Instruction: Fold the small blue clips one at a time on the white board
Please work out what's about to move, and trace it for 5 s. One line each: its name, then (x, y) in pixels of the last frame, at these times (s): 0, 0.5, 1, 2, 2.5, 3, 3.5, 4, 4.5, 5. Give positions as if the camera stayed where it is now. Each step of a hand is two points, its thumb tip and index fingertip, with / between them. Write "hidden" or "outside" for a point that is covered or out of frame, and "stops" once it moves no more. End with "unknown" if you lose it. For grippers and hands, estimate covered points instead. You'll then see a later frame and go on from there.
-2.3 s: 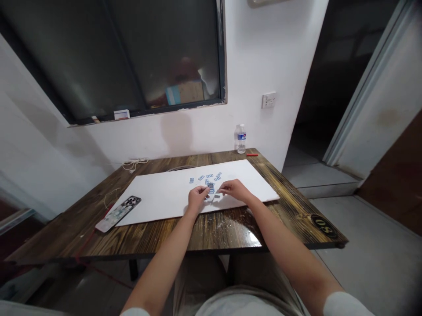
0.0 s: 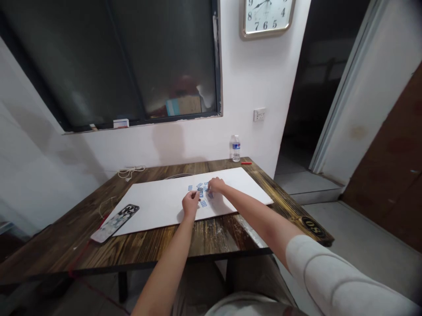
small blue clip: hidden hidden hidden hidden (212, 195) (210, 194) (205, 191) (201, 190) hidden hidden
small blue clip: (210, 192) (209, 194) (209, 193) (201, 189) hidden hidden hidden hidden hidden hidden
right hand: (210, 194)/(209, 189) (205, 195)/(207, 187) (204, 195)/(204, 187) (197, 189)/(203, 190) (212, 199)/(211, 193) (212, 194)/(211, 192) (203, 190)/(206, 189) (200, 195)/(203, 193) (207, 208)/(202, 201) (207, 209)/(202, 202)

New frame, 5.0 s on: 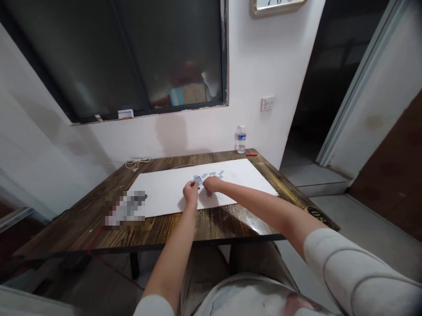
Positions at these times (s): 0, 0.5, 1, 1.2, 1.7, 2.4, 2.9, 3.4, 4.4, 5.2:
stack of small blue clips: (200, 183) (199, 182) (206, 182) (208, 182) (204, 181) stops
small blue clip: (208, 193) (210, 192) (210, 178) hidden hidden hidden hidden hidden hidden hidden
small blue clip: hidden hidden hidden hidden (219, 178) (218, 179) (218, 179) (218, 180) (206, 178) (207, 180)
left hand: (198, 180)/(198, 182) (198, 180)/(198, 182) (205, 181)/(204, 183) (207, 181)/(206, 184) (204, 180)/(203, 182) stops
right hand: (212, 198)/(207, 191) (210, 195)/(209, 191) (207, 183)/(209, 178) (206, 184)/(212, 179) (216, 172)/(218, 174) (221, 179)/(221, 181) (219, 180)/(220, 180) (220, 181)/(220, 181) (208, 179)/(203, 179) (208, 180)/(208, 178)

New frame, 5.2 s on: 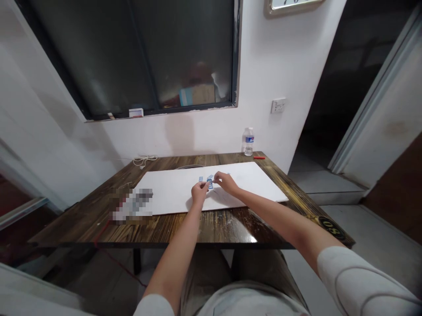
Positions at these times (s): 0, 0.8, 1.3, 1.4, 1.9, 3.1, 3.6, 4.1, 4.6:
stack of small blue clips: (210, 183) (206, 182) (206, 183) (205, 183) (205, 183) (215, 183) stops
left hand: (209, 182)/(208, 184) (206, 181)/(205, 183) (206, 181)/(205, 184) (206, 181)/(205, 184) (205, 178)/(205, 183) (215, 182)/(213, 185) (219, 186)/(216, 190) stops
right hand: (213, 181)/(213, 179) (217, 184)/(216, 183) (217, 181)/(215, 181) (216, 179)/(212, 179) (208, 184)/(205, 185) (217, 184)/(219, 184) (220, 190)/(221, 189) (218, 188)/(215, 180) (218, 185)/(214, 178)

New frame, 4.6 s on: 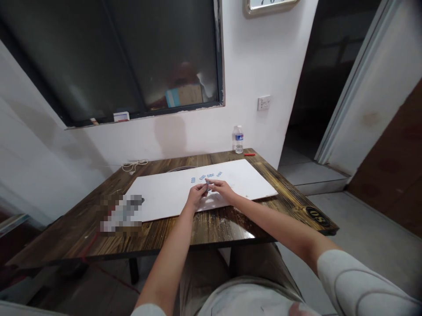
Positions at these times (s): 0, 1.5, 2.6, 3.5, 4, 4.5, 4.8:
stack of small blue clips: (206, 187) (206, 188) (209, 186) (208, 183) (201, 181) (199, 182) (197, 180)
small blue clip: (219, 174) (219, 174) (219, 174) (219, 175) (219, 175) (206, 172) (200, 173)
left hand: (208, 185)/(209, 189) (207, 184)/(207, 186) (208, 185)/(207, 183) (208, 185)/(205, 183) (201, 183)/(199, 182) stops
right hand: (209, 186)/(205, 180) (207, 188)/(205, 183) (212, 185)/(211, 179) (214, 176)/(212, 173) (218, 175)/(222, 172) (206, 172)/(208, 173) (199, 173)/(202, 173)

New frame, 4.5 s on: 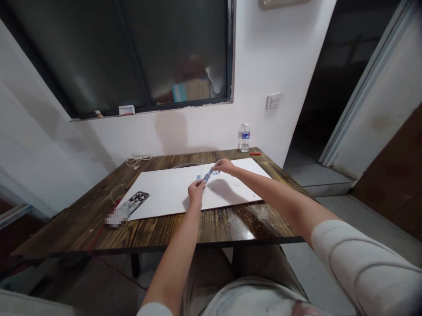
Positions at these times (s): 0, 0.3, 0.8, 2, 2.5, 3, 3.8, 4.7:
small blue clip: (216, 173) (216, 173) hidden hidden (205, 170) hidden hidden hidden

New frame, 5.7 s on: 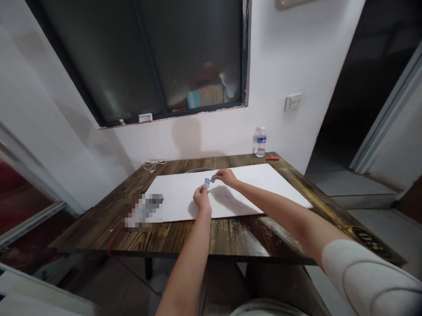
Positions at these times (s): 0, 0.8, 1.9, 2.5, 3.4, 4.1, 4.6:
stack of small blue clips: (206, 183) (235, 186) (238, 189) (238, 190) (226, 186) (240, 191) (230, 185)
left hand: (206, 184)/(205, 184) (236, 190)/(233, 189) (237, 193)/(234, 186) (238, 193)/(235, 190) (227, 186)/(223, 187) (240, 195)/(236, 194) (230, 186)/(226, 186)
right hand: (214, 177)/(215, 178) (236, 186)/(241, 188) (241, 192)/(239, 186) (241, 191)/(238, 188) (243, 209)/(247, 211) (241, 191)/(249, 196) (237, 217)/(234, 202)

